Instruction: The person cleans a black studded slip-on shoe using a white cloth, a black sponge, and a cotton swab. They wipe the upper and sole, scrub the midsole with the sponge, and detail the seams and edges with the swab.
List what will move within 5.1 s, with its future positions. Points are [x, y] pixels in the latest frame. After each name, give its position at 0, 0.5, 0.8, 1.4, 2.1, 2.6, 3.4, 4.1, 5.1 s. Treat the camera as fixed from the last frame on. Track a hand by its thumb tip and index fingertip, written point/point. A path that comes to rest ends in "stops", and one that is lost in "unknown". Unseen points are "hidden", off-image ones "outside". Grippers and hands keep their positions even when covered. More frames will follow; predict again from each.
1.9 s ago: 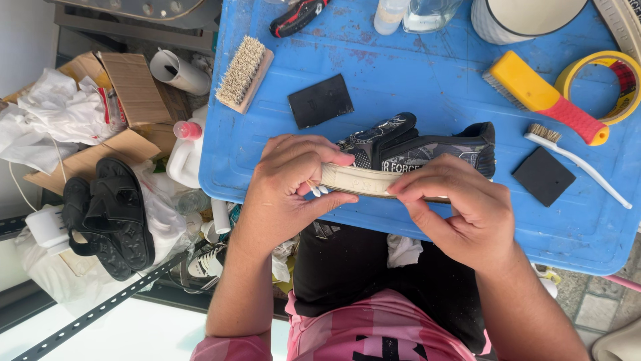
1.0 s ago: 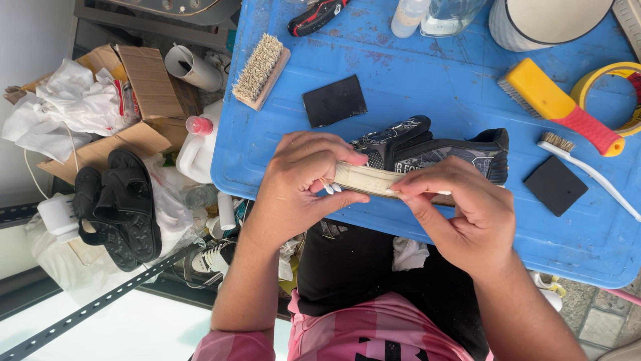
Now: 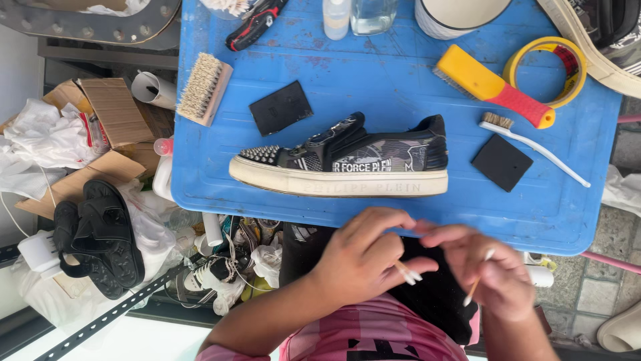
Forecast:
black studded slip-on shoe: [340, 163] [340, 163] [349, 160] [349, 158] [345, 159] [348, 158] [355, 161] [350, 193] [446, 207]
cotton swab: [479, 277] [490, 192] [445, 174] [416, 172] [424, 171] [412, 171] [418, 175] [495, 181] hidden
small bunch of cotton swabs: [407, 273] [303, 264] [323, 194] [318, 191] [317, 193] [321, 192] [328, 198] [356, 277] [277, 121]
left hand: [425, 260]/[388, 256] [365, 237]/[301, 244] [352, 205]/[306, 188] [350, 204]/[299, 190] [350, 207]/[299, 193] [353, 205]/[304, 188] [356, 208]/[310, 188] [352, 242]/[347, 253] [285, 120]/[300, 140]
right hand: [489, 266]/[469, 282] [483, 199]/[484, 191] [453, 182]/[455, 172] [429, 182]/[434, 170] [433, 179]/[435, 166] [422, 182]/[425, 167] [432, 182]/[434, 173] [477, 201]/[497, 170] [503, 262]/[560, 203]

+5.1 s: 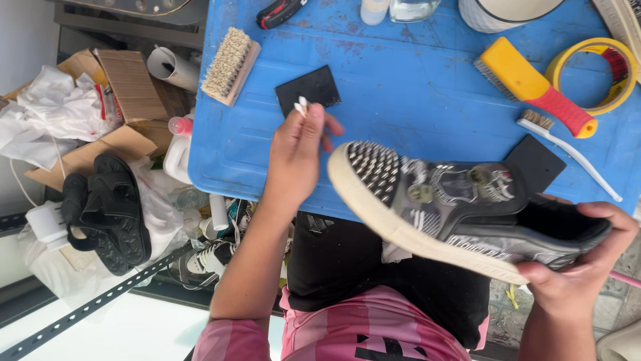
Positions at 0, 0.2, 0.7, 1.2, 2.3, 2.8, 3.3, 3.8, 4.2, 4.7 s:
black studded slip-on shoe: [466, 209] [493, 193] [466, 186] [465, 177] [441, 143] [441, 143] [440, 141] [443, 138] stops
small bunch of cotton swabs: [301, 107] [300, 125] [330, 138] [317, 133] [385, 226] [345, 196] [339, 142] [344, 135] stops
cotton swab: hidden hidden hidden hidden hidden [425, 212] [392, 192] [398, 193] [393, 196] [400, 193]
left hand: [310, 107]/[322, 130] [305, 124]/[301, 143] [401, 165]/[356, 145] [374, 166]/[346, 136] [383, 238]/[384, 228] [354, 207]/[351, 205] [369, 193]/[341, 137] [376, 201]/[342, 146] [377, 202]/[346, 142] [378, 202]/[347, 143]
right hand: [526, 268]/[590, 213] [551, 261]/[614, 212] [510, 256]/[572, 215] [498, 245]/[585, 209] [403, 233]/[402, 223] [421, 218]/[420, 211] [396, 200]/[400, 193] [402, 201]/[408, 194] [399, 205]/[404, 198] [405, 200]/[411, 191]

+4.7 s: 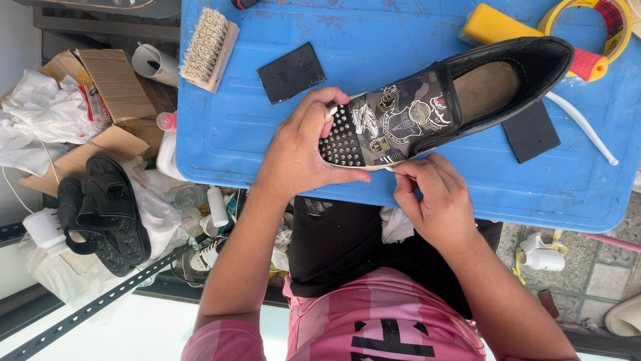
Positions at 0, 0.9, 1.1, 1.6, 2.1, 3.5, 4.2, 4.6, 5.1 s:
cotton swab: [392, 169] [384, 172] [388, 171] [385, 172] [386, 172] [383, 171] [381, 173] [379, 171] [393, 183]
left hand: [370, 180]/[333, 121] [371, 180]/[325, 128] [371, 180]/[328, 126] [370, 180]/[325, 129] [368, 182]/[326, 129] [368, 180]/[326, 126] [366, 181]/[327, 124] [365, 180]/[328, 122] [348, 186]/[327, 115]
right hand: [397, 176]/[402, 167] [391, 180]/[395, 171] [397, 177]/[399, 168] [392, 180]/[395, 170] [392, 183]/[396, 171] [387, 185]/[392, 177] [384, 187]/[388, 179] [384, 180]/[387, 170] [401, 187]/[406, 188]

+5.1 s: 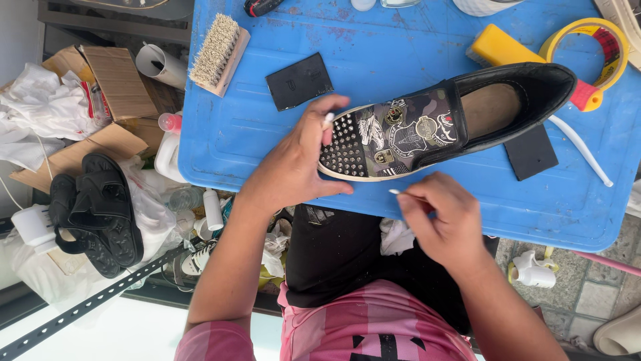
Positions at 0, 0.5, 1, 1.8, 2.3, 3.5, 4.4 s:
black studded slip-on shoe: [441, 124] [440, 120] [438, 106] [376, 137] [373, 130] [363, 126] [363, 125]
small bunch of cotton swabs: [327, 120] [313, 138] [459, 55] [389, 30] [377, 26] [389, 32] [390, 32]
cotton swab: [398, 194] [520, 172] [528, 172] [526, 181] [503, 169] [500, 165] [493, 166]
left hand: [353, 194]/[337, 124] [354, 188]/[313, 155] [461, 150]/[439, 80] [391, 166]/[378, 78] [385, 158]/[372, 72] [401, 131]/[370, 58] [400, 133]/[369, 57]
right hand: [405, 198]/[410, 199] [529, 180]/[511, 184] [521, 178]/[527, 168] [538, 192]/[538, 178] [519, 180]/[521, 171] [483, 165]/[498, 159] [473, 169]/[487, 164]

